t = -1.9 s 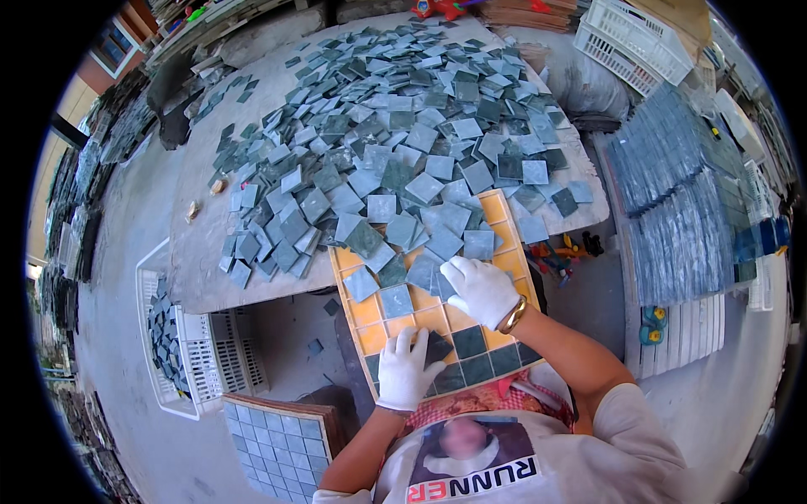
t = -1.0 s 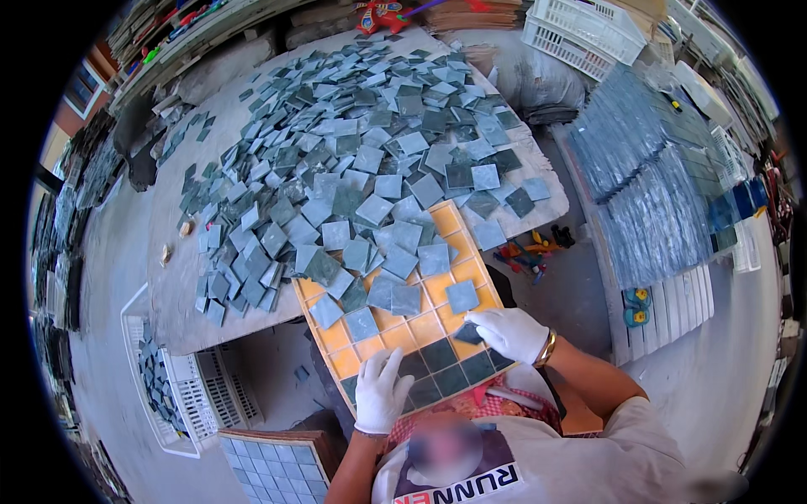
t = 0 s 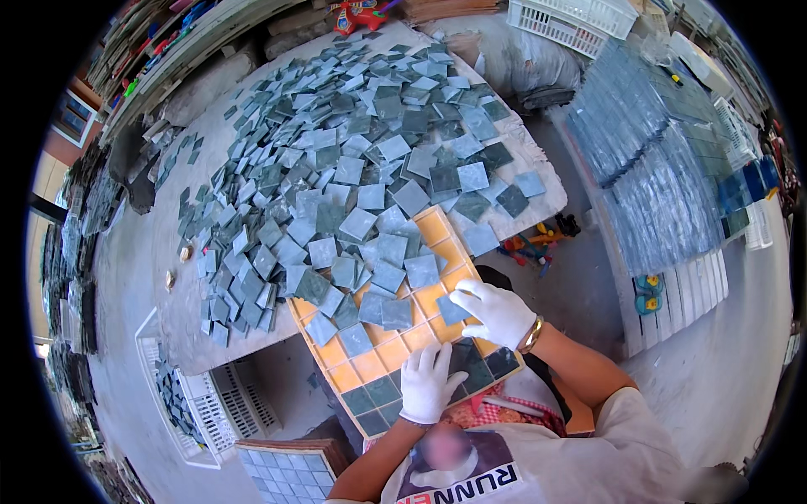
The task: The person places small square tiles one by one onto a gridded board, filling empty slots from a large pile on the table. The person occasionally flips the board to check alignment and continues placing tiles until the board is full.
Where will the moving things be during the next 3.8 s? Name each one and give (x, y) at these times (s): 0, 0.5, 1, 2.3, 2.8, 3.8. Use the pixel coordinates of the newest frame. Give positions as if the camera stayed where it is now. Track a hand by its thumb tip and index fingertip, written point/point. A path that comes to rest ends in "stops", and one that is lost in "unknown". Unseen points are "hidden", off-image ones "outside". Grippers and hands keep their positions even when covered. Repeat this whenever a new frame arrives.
dark green square tile: hidden hidden (400, 364) (405, 380) stops
blue-gray square tile: (453, 309) (474, 304) (465, 342) hidden hidden hidden
slate square tile: (375, 307) (375, 307) (375, 307) (378, 304) (381, 301) (336, 357)
slate square tile: (397, 314) (397, 314) (397, 314) (400, 314) (412, 295) hidden
gray-green square tile: hidden hidden hidden (389, 277) (389, 277) (383, 304)
left hand: (463, 375)/(448, 343) (464, 369)/(452, 351) (390, 371)/(390, 359) (395, 326)/(372, 295) (394, 315)/(367, 287) (329, 358)/(329, 343)
right hand: (466, 327)/(457, 297) (482, 304)/(472, 305) (466, 338)/(457, 330) (414, 314)/(412, 289) (423, 284)/(415, 274) (409, 297)/(401, 289)

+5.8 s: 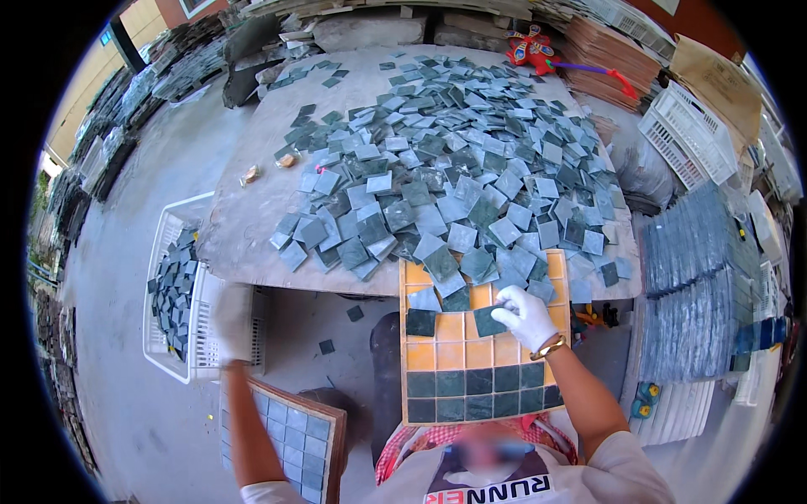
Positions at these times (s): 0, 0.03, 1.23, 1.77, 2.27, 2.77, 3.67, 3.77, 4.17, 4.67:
slate square tile: (420, 323) (420, 323) (420, 323) (420, 323) (420, 323) (420, 323) (336, 350) (342, 352) (381, 314) (428, 309)
gray-green square tile: (490, 320) (494, 321) (476, 355) stops
green square stone tile: (441, 263) (441, 263) (441, 263) (441, 270) (463, 302) hidden hidden hidden hidden hidden
left hand: (243, 308)/(237, 294) (292, 304)/(288, 290) (441, 373)/(440, 338) (446, 375)/(444, 346) (460, 368)/(453, 339) (178, 312)/(186, 300) (352, 357)/(328, 336) (357, 358)/(332, 337) (362, 314)/(384, 304) (415, 335)/(412, 315)
right hand: (490, 314)/(496, 304) (496, 313)/(502, 303) (485, 357)/(487, 339) (442, 295)/(456, 262) (462, 323)/(467, 284) (444, 306)/(457, 276) (422, 352)/(422, 344) (421, 362)/(424, 353) (441, 362)/(438, 345) (426, 321)/(425, 293)

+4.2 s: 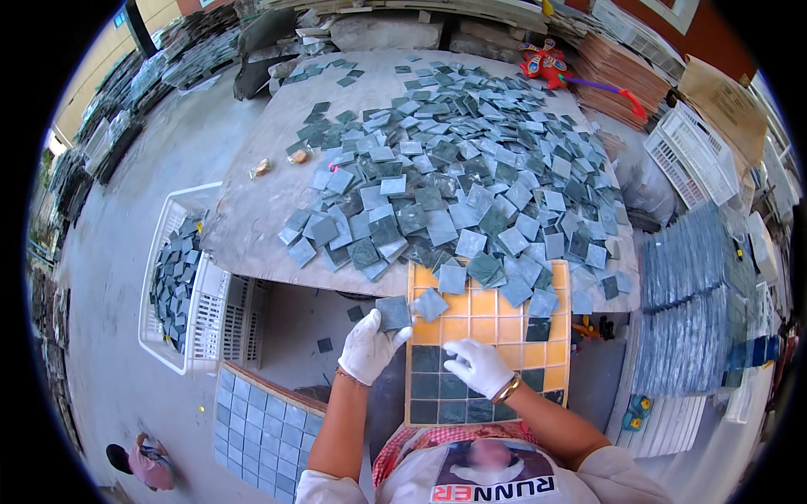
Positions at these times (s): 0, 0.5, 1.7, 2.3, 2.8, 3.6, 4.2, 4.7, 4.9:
slate square tile: (393, 312) (439, 310) hidden hidden hidden hidden hidden hidden hidden
light blue square tile: (430, 305) (430, 305) (403, 311) (421, 322) (426, 326) (433, 330) stops
blue-gray square tile: (451, 278) (451, 278) (451, 278) (458, 285) (463, 320) (450, 332) (444, 329) stops
left hand: (374, 311)/(396, 303) (426, 335)/(424, 316) (393, 320)/(411, 316) (416, 334)/(413, 305) (412, 331)/(423, 309) (422, 343)/(419, 311) (429, 348)/(414, 312) (437, 355)/(429, 322) (442, 373)/(435, 341)
right hand: (447, 364)/(445, 347) (437, 321)/(438, 294) (469, 290)/(469, 276) (460, 301)/(462, 272) (465, 331)/(464, 311) (460, 323)/(456, 314) (438, 369)/(439, 363) (480, 287)/(481, 261) (485, 286)/(486, 274)

